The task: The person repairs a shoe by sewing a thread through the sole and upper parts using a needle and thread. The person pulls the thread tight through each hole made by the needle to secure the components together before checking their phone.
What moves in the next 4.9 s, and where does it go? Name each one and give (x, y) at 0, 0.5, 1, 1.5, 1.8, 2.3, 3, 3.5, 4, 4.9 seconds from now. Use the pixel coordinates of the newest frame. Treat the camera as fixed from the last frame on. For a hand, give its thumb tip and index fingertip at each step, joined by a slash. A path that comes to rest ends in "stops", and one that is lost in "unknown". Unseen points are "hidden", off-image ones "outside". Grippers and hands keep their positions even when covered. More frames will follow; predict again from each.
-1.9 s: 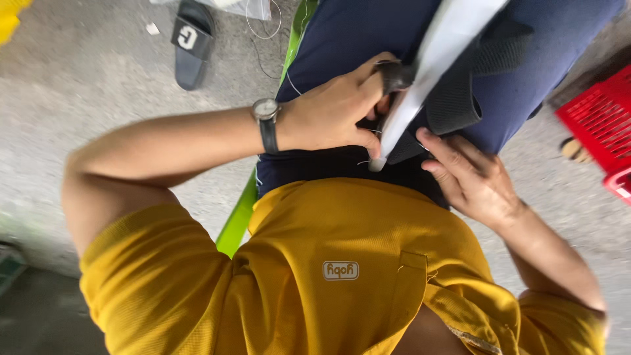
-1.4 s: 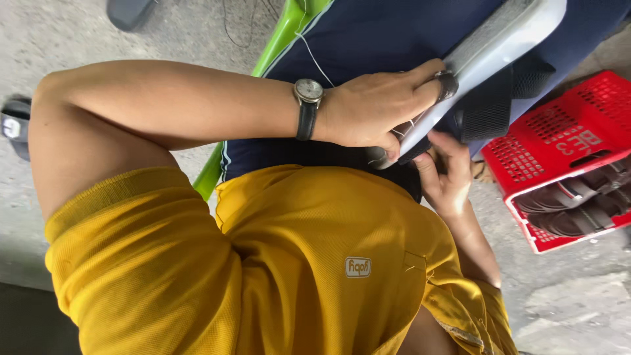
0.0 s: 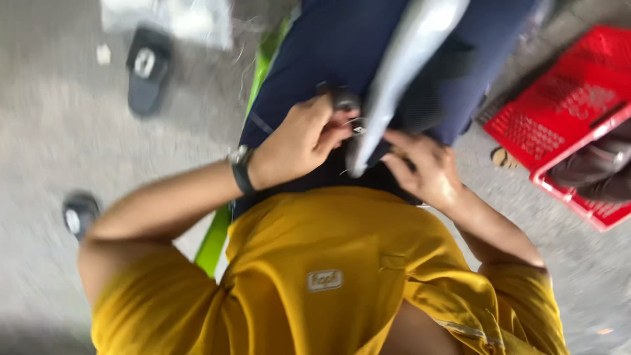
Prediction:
white-soled sandal with black straps: (406, 69) (363, 75) (370, 66) (379, 66) (385, 61) (377, 73) (374, 76) (377, 83) (377, 83) (365, 79)
wooden-handled stitching awl: (402, 158) (406, 156) (411, 155) (415, 153) (417, 166) (430, 164) (442, 163) (426, 175) (464, 153) (371, 133)
white sewing thread: (355, 122) (346, 124) (335, 126) (390, 137) (386, 135) (378, 133) (351, 128) (361, 89) (335, 88) (294, 88)
left hand: (356, 138)/(348, 127) (366, 154)/(369, 127) (402, 142)/(394, 142) (391, 138)/(384, 134) (387, 162)/(393, 155) (387, 160)/(400, 96) (351, 131)/(340, 155) (352, 13)/(353, 29) unknown
right hand: (382, 154)/(382, 135) (429, 171)/(412, 148) (430, 169)/(422, 135) (405, 166)/(418, 132) (427, 160)/(421, 149) (454, 188)/(430, 182) (412, 165)/(447, 122) (409, 158)/(398, 151) (435, 149)/(447, 133) (380, 155)/(374, 128)

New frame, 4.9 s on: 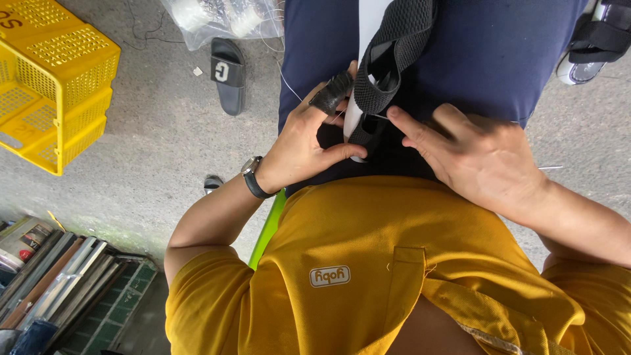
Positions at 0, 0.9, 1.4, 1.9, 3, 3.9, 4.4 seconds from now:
white-soled sandal with black straps: (380, 54) (400, 54) (421, 30) (425, 22) (416, 22) (406, 40) (408, 39)
wooden-handled stitching awl: (392, 119) (401, 120) (426, 119) (439, 115) (427, 117) (444, 100) hidden
white sewing thread: (291, 87) (347, 115) (366, 105) (374, 108) (360, 109) (281, 94) (289, 86)
left hand: (369, 155)/(352, 72) (361, 143)/(365, 78) (381, 162)/(382, 49) (386, 148)/(361, 83) (373, 147)/(346, 93) (395, 156)/(365, 108) (410, 133)/(379, 117)
right hand: (406, 143)/(392, 115) (420, 146)/(407, 114) (418, 132)/(423, 97) (431, 122)/(432, 102) (420, 124)/(422, 102) (478, 129)/(443, 105) (472, 127)/(443, 94)

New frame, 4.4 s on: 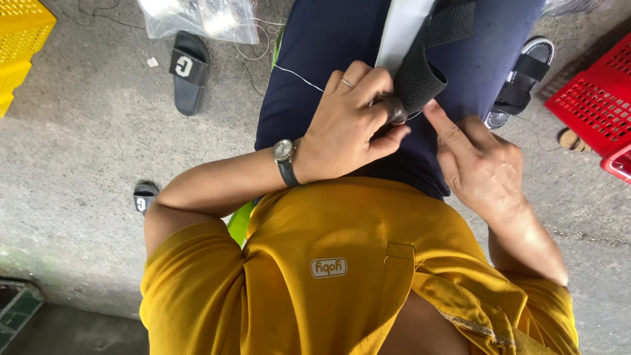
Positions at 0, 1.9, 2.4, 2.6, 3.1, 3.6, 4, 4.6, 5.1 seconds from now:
white-soled sandal with black straps: (409, 54) (407, 52) (407, 52) (407, 52) (395, 57) (379, 63) (395, 59) (422, 38) (418, 31)
wooden-handled stitching awl: hidden hidden (463, 165) (437, 155) (391, 120) (386, 107) (399, 108) (419, 109) (420, 110)
white sewing thread: (301, 77) (337, 110) (371, 88) (348, 61) (296, 71) (330, 102) (340, 102) (382, 96) (382, 96)
left hand: (409, 133)/(382, 117) (351, 125)/(315, 123) (366, 4)/(393, 28) outside (386, 147)/(372, 41) (364, 136)/(360, 53) (356, 127)/(370, 66) (387, 144)/(403, 5) (378, 140)/(388, 31)
right hand: (449, 138)/(433, 105) (591, 127)/(593, 127) (436, 148)/(425, 135) (423, 141)/(406, 133) (410, 151)/(410, 119) (397, 130)/(392, 104) (407, 133)/(401, 105) (414, 114)/(419, 88) (420, 120)/(411, 90)

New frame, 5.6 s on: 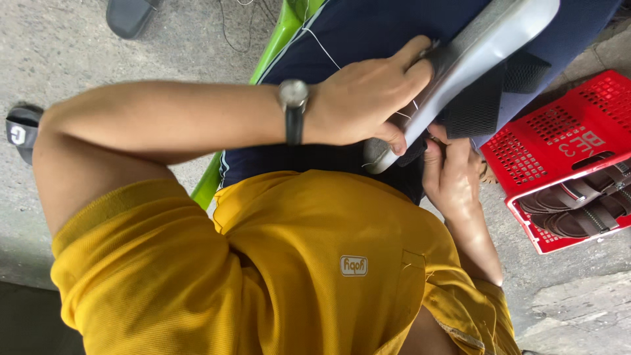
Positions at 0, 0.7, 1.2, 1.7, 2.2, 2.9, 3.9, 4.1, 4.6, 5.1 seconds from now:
white-soled sandal with black straps: (468, 74) (475, 86) (467, 82) (469, 86) (467, 89) (474, 94) (487, 94) (487, 94) (487, 94) (475, 95)
wooden-handled stitching awl: (436, 142) (436, 150) (432, 141) (442, 154) (451, 166) (436, 147) (468, 178) (467, 192) (499, 180) (489, 179)
white sewing thread: (406, 112) (402, 124) (409, 108) (313, 74) (388, 113) (385, 111) (449, 109) (440, 98) (394, 70) (393, 71)
left hand: (395, 154)/(421, 78) (402, 127)/(428, 67) (406, 125)/(430, 70) (416, 125)/(431, 94) (416, 148)/(428, 77) (414, 150)/(430, 75) (489, 81)/(485, 102) (494, 10)/(499, 17) outside (422, 145)/(480, 77)
right hand: (431, 144)/(437, 124) (433, 154)/(436, 130) (429, 143)/(437, 127) (438, 158)/(439, 132) (448, 174)/(453, 157) (438, 161)/(442, 145) (438, 179)/(466, 146) (443, 174)/(444, 163) (470, 162)/(487, 146) (470, 158)/(498, 144)

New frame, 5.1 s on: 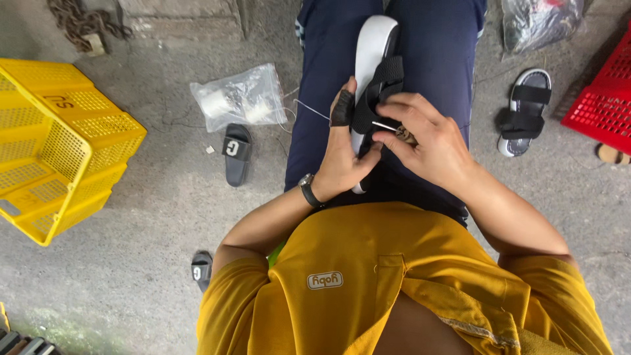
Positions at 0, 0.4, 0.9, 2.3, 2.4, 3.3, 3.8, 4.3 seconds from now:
white-soled sandal with black straps: (373, 94) (369, 93) (370, 80) (374, 56) stops
wooden-handled stitching awl: (405, 135) (430, 103) (408, 120) outside outside outside outside outside
right hand: (380, 129)/(384, 111) (411, 101)/(425, 92) (388, 128)/(385, 85) outside outside outside outside outside

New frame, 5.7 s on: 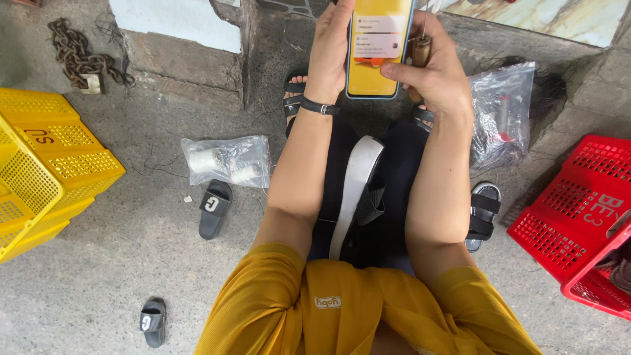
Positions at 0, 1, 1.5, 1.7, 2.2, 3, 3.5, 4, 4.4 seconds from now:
wooden-handled stitching awl: (420, 54) (434, 40) (411, 49) (422, 45) (428, 47) (437, 47) (448, 44) (438, 63) (437, 34)
smartphone in blue case: (379, 41) (384, 47) (374, 46) (378, 46) (384, 41) (392, 15) (406, 15) (400, 18) (383, 27)
left hand: (348, 2)/(365, 14) (355, 9)/(369, 19) (341, 7)/(351, 10) (349, 7)/(360, 19) (350, 4)/(365, 12) outside outside (361, 1)/outside (353, 11)/(364, 5)
right hand: (381, 66)/(397, 23) (395, 29)/(418, 23) (373, 61)/(399, 10) (383, 41)/(408, 22) (388, 41)/(410, 10) (430, 17)/(423, 12) (446, 5)/(446, 23) (436, 17)/(432, 19) (403, 19)/(415, 21)

